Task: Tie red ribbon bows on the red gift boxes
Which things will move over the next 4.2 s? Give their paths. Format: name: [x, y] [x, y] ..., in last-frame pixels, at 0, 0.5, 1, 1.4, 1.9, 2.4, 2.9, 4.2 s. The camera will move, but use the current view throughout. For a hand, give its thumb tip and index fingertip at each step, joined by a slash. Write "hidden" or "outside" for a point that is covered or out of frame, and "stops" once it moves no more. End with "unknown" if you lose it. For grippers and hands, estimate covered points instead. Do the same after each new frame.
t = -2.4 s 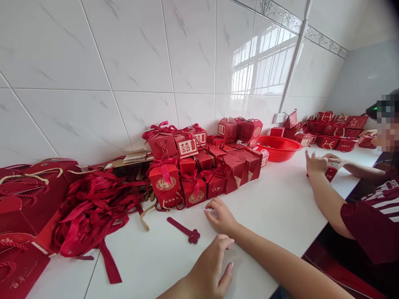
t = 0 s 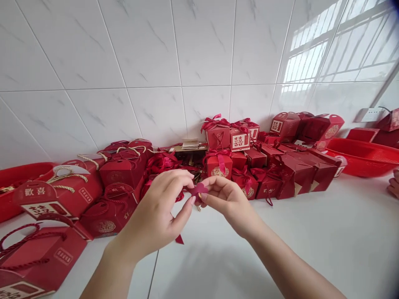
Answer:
red flower-tipped paper strip: [195, 191] [180, 191] [186, 199] [188, 205] [190, 209] [192, 210] [182, 200] [191, 193]
left hand: [189, 199]/[195, 192] [180, 197]/[184, 175] [182, 206]/[194, 191] [182, 211]/[198, 205] [181, 212]/[199, 206] [181, 214]/[199, 209] [182, 206]/[186, 176] [191, 209]/[188, 227]
right hand: [200, 195]/[202, 191] [242, 207]/[242, 191] [252, 228]/[255, 205] [255, 231]/[260, 207] [269, 242]/[276, 206] [269, 247]/[287, 220] [255, 203]/[279, 197] [201, 211]/[187, 209]

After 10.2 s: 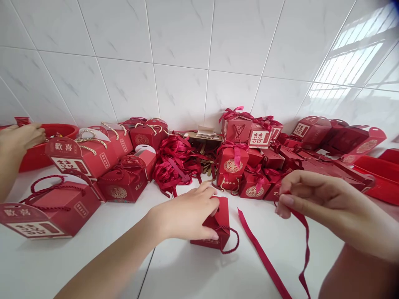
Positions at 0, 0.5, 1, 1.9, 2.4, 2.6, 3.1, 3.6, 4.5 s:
small red gift box with cord handle: [212, 225] [214, 223] [210, 228] [208, 229] stops
red satin ribbon: [305, 262] [267, 255] [254, 252] [249, 252] stops
left hand: [215, 235]/[211, 223] [205, 233]/[205, 234] [214, 213]/[214, 211] unknown
right hand: [282, 197]/[282, 200] [235, 203]/[231, 197] [223, 205]/[229, 204] [224, 211]/[228, 209] [225, 213]/[229, 211] [226, 215]/[231, 213] [227, 217]/[232, 215] [223, 214]/[227, 214] [224, 214]/[225, 213]

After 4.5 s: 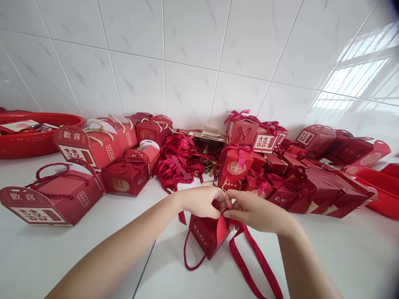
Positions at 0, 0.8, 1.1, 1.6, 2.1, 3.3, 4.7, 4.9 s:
small red gift box with cord handle: [209, 230] [211, 230] [211, 231] [211, 231] [213, 230] [219, 221] [228, 232] [228, 232]
red satin ribbon: [251, 253] [253, 254] [253, 254] [253, 253] [254, 253] [288, 214] [218, 196] [210, 187]
left hand: [216, 217]/[223, 219] [218, 218]/[228, 216] [218, 220]/[227, 216] [218, 219]/[228, 220] [219, 207]/[224, 211] [215, 192]/[215, 197] [208, 168]/[205, 173] [184, 135]/[183, 137]
right hand: [227, 214]/[228, 213] [226, 214]/[229, 213] [228, 215]/[227, 214] [230, 218]/[225, 215] [230, 216]/[233, 214] [339, 173]/[321, 182] [236, 188]/[235, 192] [281, 185]/[273, 183]

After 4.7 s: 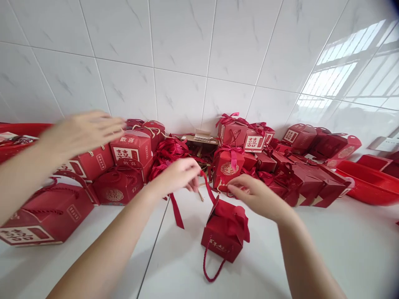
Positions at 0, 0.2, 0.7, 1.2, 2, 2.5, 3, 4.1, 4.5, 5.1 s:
small red gift box with cord handle: [224, 230] [224, 230] [228, 237] [221, 262] stops
red satin ribbon: [213, 198] [206, 189] [233, 219] [228, 241] [229, 234] [228, 232] [237, 257] [252, 243] [240, 254] [238, 237]
left hand: [203, 171]/[200, 176] [178, 141]/[176, 143] [224, 205]/[216, 214] [204, 228]/[188, 235] [193, 251]/[197, 230] [166, 205]/[176, 197] [188, 181]/[190, 170] [267, 198]/[244, 208] [253, 215]/[239, 212] [232, 212]/[231, 190]
right hand: [230, 188]/[230, 192] [269, 182]/[263, 181] [246, 236]/[247, 231] [262, 234]/[263, 244] [250, 269]/[241, 255] [284, 248]/[284, 249] [309, 219]/[298, 216] [282, 190]/[270, 193] [260, 211]/[240, 208] [263, 228]/[246, 212]

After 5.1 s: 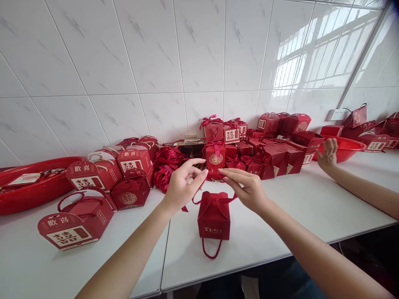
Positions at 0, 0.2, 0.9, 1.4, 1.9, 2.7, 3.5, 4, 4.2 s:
small red gift box with cord handle: [214, 217] [214, 217] [225, 217] [224, 217] [222, 219] [225, 230] [224, 226] stops
red satin ribbon: [214, 186] [213, 190] [224, 204] [222, 206] [220, 208] [222, 209] [221, 213] stops
left hand: [207, 172]/[207, 163] [178, 180]/[181, 169] [213, 203]/[207, 200] [212, 205]/[206, 215] [206, 224]/[202, 230] [214, 213]/[226, 211] [201, 210]/[206, 213] [205, 209]/[202, 217] [203, 208]/[201, 216]
right hand: [228, 178]/[218, 173] [253, 184]/[248, 185] [237, 198]/[239, 201] [239, 199]/[249, 203] [245, 203]/[247, 214] [223, 210]/[229, 215] [241, 213]/[244, 216] [246, 213]/[246, 217] [246, 215]/[246, 219]

